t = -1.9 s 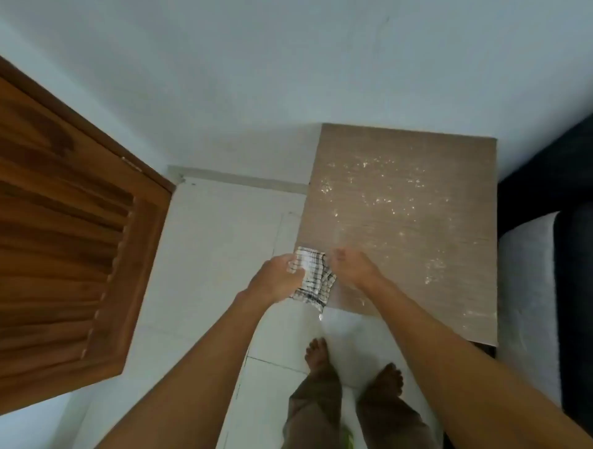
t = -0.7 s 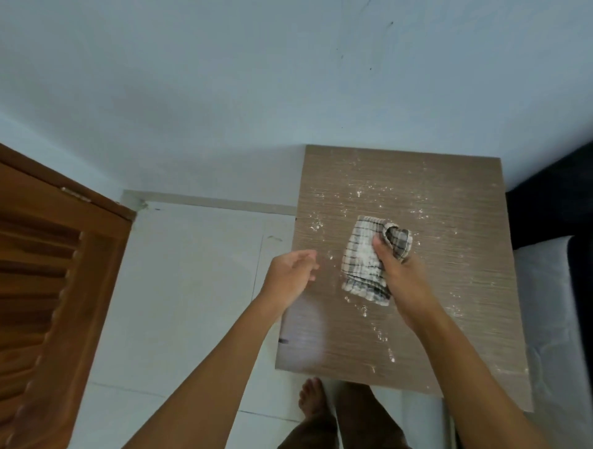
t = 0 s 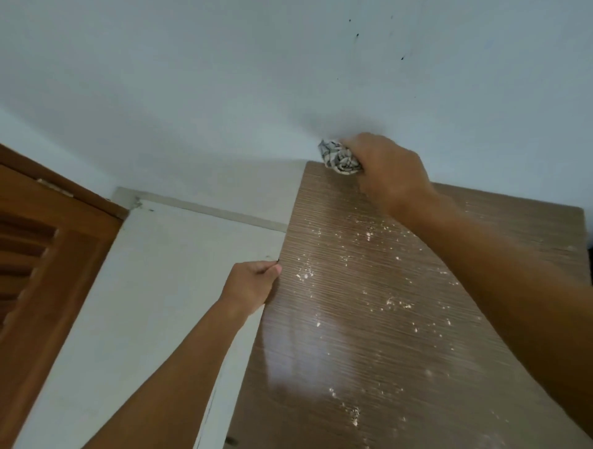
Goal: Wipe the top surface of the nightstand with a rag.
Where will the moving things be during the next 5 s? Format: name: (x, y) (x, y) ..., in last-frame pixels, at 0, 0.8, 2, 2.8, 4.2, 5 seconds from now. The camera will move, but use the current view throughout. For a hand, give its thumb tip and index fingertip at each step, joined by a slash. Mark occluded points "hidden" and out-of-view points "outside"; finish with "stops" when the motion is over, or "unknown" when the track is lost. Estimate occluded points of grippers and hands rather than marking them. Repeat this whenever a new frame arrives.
checkered rag: (341, 157) (307, 246) (346, 185) (345, 366) (375, 378) (382, 229)
left hand: (280, 268)/(284, 266) (275, 271)/(288, 272) (304, 268)/(289, 229) (333, 272)/(300, 233) (346, 278)/(327, 224) (346, 277)/(328, 224)
right hand: (355, 161)/(341, 141) (315, 261)/(289, 232) (362, 200)/(335, 172) (358, 383)/(334, 333) (378, 417)/(357, 363) (395, 245)/(374, 219)

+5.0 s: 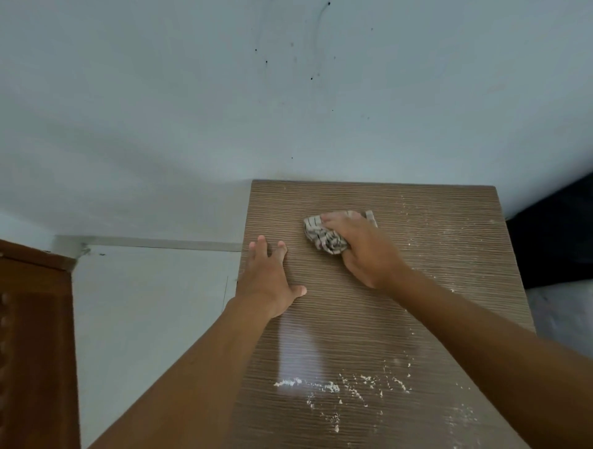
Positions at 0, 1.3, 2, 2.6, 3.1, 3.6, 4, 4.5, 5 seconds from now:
checkered rag: (332, 232) (420, 199) (388, 369) (372, 235) (401, 393) (493, 194) (460, 232) (443, 402) (441, 189)
left hand: (306, 284)/(281, 236) (338, 285)/(325, 230) (338, 285)/(324, 230) (338, 284)/(325, 229) (339, 285)/(323, 230) (409, 310)/(387, 239) (407, 311)/(387, 240) (400, 308)/(387, 240) (398, 307)/(387, 239)
right hand: (346, 245)/(323, 225) (429, 217)/(418, 187) (397, 368)/(375, 353) (386, 253)/(366, 219) (405, 408)/(388, 370) (511, 202)/(494, 177) (475, 256)/(455, 220) (451, 425)/(426, 377) (468, 196)/(445, 172)

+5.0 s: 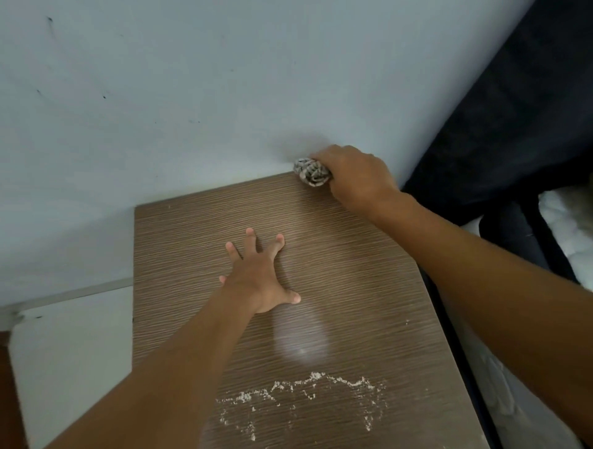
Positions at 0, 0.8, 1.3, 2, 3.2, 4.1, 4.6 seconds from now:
checkered rag: (313, 171) (349, 305) (341, 179) (374, 319) (314, 445) outside outside
left hand: (299, 297)/(280, 232) (300, 297)/(282, 233) (299, 298)/(281, 233) (300, 297)/(279, 233) (285, 331)/(273, 285) (291, 345)/(277, 297) (285, 344)/(276, 298)
right hand: (336, 172)/(313, 153) (357, 306)/(337, 294) (361, 185)/(332, 169) (393, 347)/(366, 305) outside/(312, 407) outside/(382, 446) outside/(412, 443)

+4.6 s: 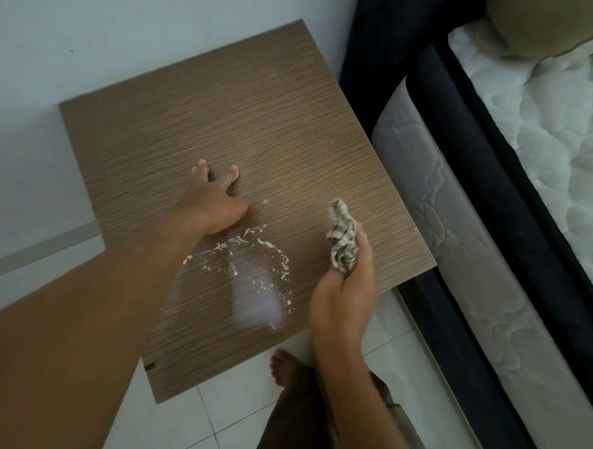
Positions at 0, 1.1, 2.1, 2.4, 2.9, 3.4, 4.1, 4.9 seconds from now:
checkered rag: (343, 237) (267, 183) (187, 74) (174, 117) (222, 267) (176, 184) (255, 311) (261, 324)
left hand: (250, 196)/(234, 166) (216, 204)/(234, 170) (153, 224)/(123, 205) (142, 232)/(127, 206) (139, 237)/(127, 208) (105, 271)/(118, 256) (136, 296)/(129, 287) (137, 304)/(120, 290)
right hand: (337, 266)/(360, 221) (275, 200)/(255, 165) (204, 87)/(189, 73) (190, 134)/(168, 106) (245, 269)/(204, 251) (193, 195)/(168, 168) (265, 324)/(237, 317) (282, 348)/(247, 347)

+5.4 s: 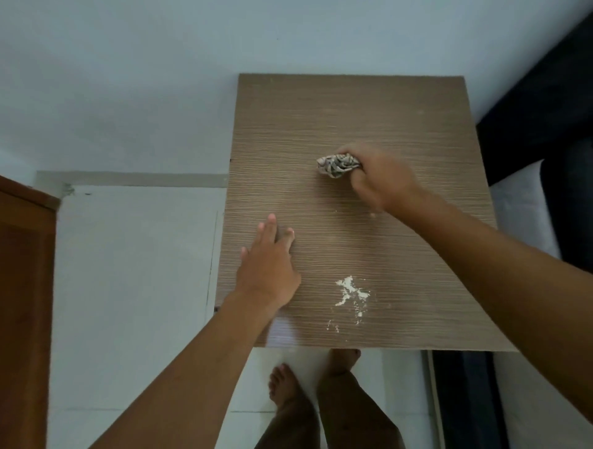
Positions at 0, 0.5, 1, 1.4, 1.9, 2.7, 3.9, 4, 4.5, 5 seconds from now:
checkered rag: (338, 165) (333, 240) (348, 365) (379, 281) (323, 236) (461, 269) (297, 324) (252, 333) (284, 312) (352, 210)
left hand: (288, 256)/(289, 222) (282, 261)/(289, 221) (288, 271)/(292, 229) (288, 272)/(295, 232) (283, 271)/(297, 236) (304, 283)/(298, 241) (241, 263)/(255, 236) (222, 265)/(233, 238) (233, 266)/(225, 252) (278, 237)/(245, 209)
right hand: (353, 169)/(333, 157) (350, 256)/(318, 237) (358, 397)/(330, 365) (390, 287)/(371, 271) (332, 249)/(320, 235) (469, 290)/(456, 268) (288, 353)/(288, 305) (244, 363)/(239, 316) (290, 292)/(277, 290) (353, 198)/(348, 194)

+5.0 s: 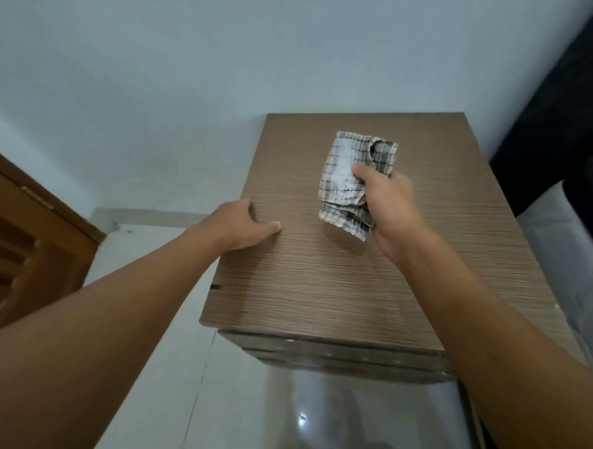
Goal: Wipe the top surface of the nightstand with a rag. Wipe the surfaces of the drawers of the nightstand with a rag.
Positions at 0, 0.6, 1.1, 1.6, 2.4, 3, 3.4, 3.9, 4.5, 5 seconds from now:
checkered rag: (353, 183) (381, 209) (427, 355) (562, 437) (497, 374) (447, 370) (368, 360) (266, 351) (205, 384) (248, 410)
left hand: (284, 223)/(257, 205) (286, 214)/(248, 203) (259, 292)/(233, 270) (235, 337)/(217, 312) (226, 327)/(221, 325) (220, 329)/(222, 324) (215, 338)/(223, 327) (186, 324)/(223, 332) (140, 323)/(180, 315) (198, 321)/(224, 322)
right hand: (352, 168)/(349, 169) (385, 193)/(376, 190) (438, 346)/(423, 332) outside/(556, 423) (511, 399)/(513, 362) (456, 386)/(447, 356) (375, 376)/(368, 349) (269, 365)/(263, 334) (230, 390)/(200, 368) (270, 407)/(234, 385)

